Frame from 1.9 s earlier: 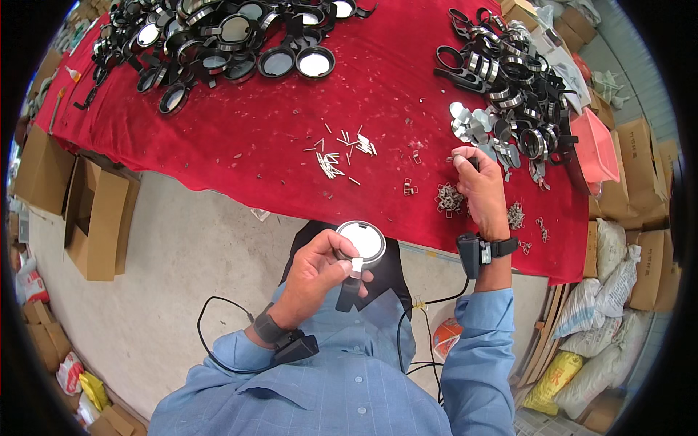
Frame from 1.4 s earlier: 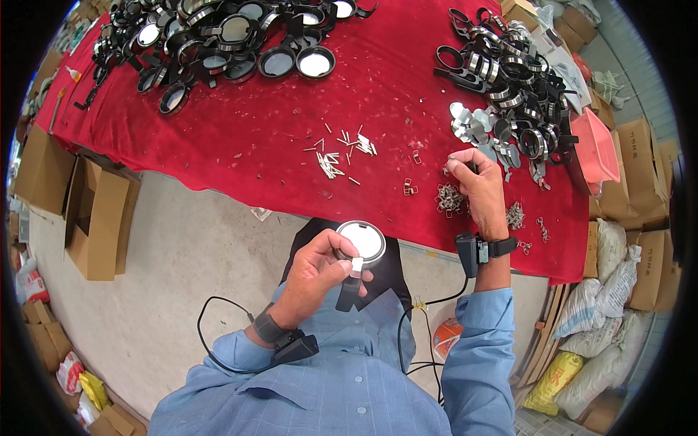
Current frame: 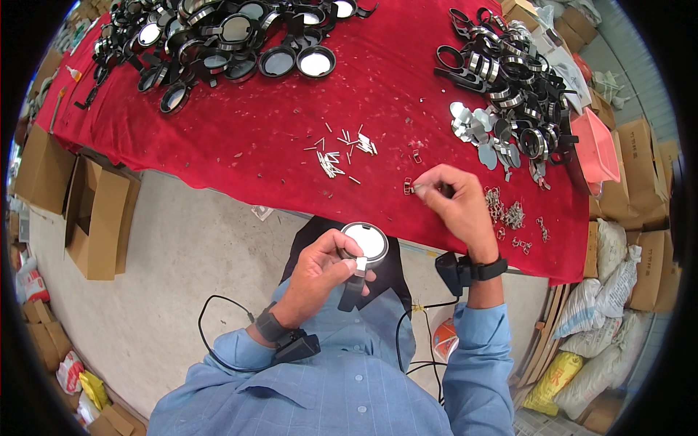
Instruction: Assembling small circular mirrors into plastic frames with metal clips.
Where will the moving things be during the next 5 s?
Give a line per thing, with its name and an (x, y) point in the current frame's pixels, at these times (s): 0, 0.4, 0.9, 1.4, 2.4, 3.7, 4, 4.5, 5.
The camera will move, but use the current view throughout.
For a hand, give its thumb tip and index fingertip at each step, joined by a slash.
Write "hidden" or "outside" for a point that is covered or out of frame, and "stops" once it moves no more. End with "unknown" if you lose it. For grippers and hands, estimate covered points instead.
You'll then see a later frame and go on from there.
small black block tool: (446, 190) (439, 200) (429, 212) (420, 223) hidden hidden (425, 219) (450, 212) (426, 219)
wire spring clip: (416, 187) (386, 206) (395, 206) (395, 205) (400, 198) (397, 212) (404, 211) (412, 214) hidden
wire spring clip: hidden (383, 207) (385, 206) (385, 205) (393, 195) stops
right hand: (424, 190)/(421, 187) (392, 208)/(393, 201) (407, 212)/(415, 200) (406, 214)/(412, 208) (401, 203)/(411, 201) (408, 214)/(408, 206) (411, 214)/(413, 209) (436, 204)/(436, 198) (415, 211)/(417, 206)

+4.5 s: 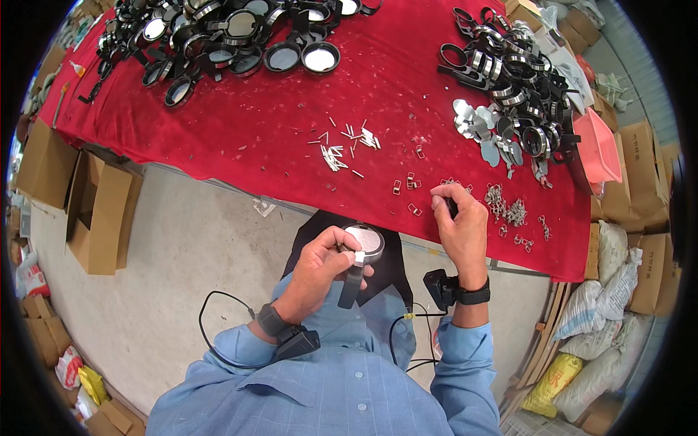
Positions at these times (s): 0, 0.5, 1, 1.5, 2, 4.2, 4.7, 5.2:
small black block tool: (452, 207) (428, 214) (429, 213) (432, 211) (429, 209) (428, 212) hidden hidden
right hand: (438, 199)/(438, 193) (417, 206)/(419, 201) stops

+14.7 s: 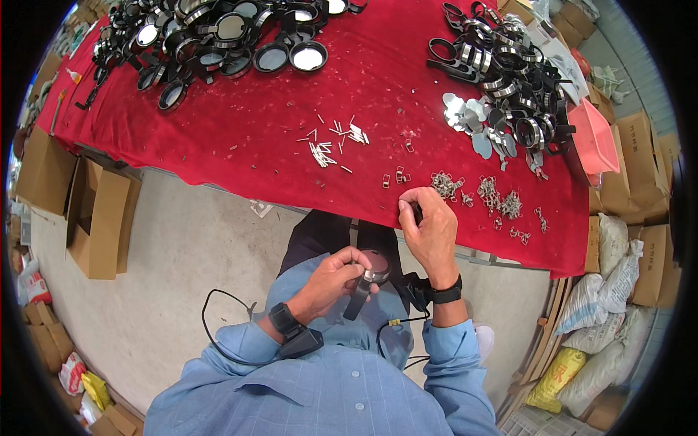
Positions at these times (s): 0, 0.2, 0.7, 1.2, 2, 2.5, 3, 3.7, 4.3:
round mirror in black frame with handle: (372, 265) (372, 267) (365, 260) (365, 261) (361, 254) (361, 253) (358, 248) (352, 251) (339, 249)
small black block tool: (416, 211) (416, 212) (454, 231) (440, 241) (435, 215) (425, 228) (389, 260) (389, 179) hidden
wire spring clip: hidden hidden (404, 209) (404, 209) (404, 209) (397, 222) (360, 245) (355, 251) (340, 248)
left hand: (360, 267)/(368, 265) (361, 269)/(368, 267) (351, 273)/(358, 268) (345, 267)/(355, 264) (346, 252)/(358, 247) (347, 250)/(358, 244) (350, 249)/(358, 241) (341, 249)/(351, 243) (329, 247)/(338, 241)

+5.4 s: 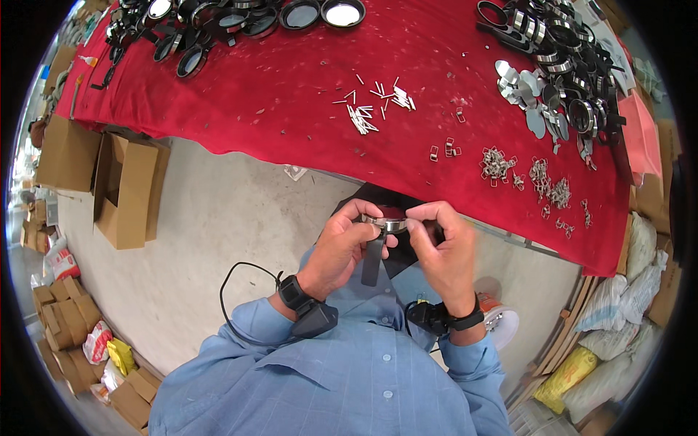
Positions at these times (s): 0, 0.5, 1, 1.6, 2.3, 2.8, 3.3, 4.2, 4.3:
round mirror in black frame with handle: (385, 225) (384, 227) (383, 225) (389, 223) (387, 221) (387, 223) (378, 218) (358, 214) (353, 217)
small black block tool: (433, 232) (417, 247) (418, 251) (423, 252) (422, 255) (419, 256) (425, 255) (392, 264) (393, 265)
small metal pin: (405, 221) (388, 230) (387, 233) (394, 233) (391, 236) (389, 237) (387, 242) hidden hidden
left hand: (374, 227)/(379, 214) (378, 235)/(379, 218) (374, 236)/(374, 218) (380, 241)/(381, 221) (378, 238)/(377, 218) (380, 241)/(380, 224) (373, 240)/(370, 222) (382, 266)/(365, 243) (377, 268)/(360, 247)
right hand: (414, 223)/(415, 214) (396, 235)/(398, 229) (392, 240)/(395, 235) (397, 239)/(400, 235) (396, 241)/(399, 237) (395, 241)/(397, 239) (417, 254)/(412, 231) (359, 273)/(389, 252) (358, 277)/(389, 255)

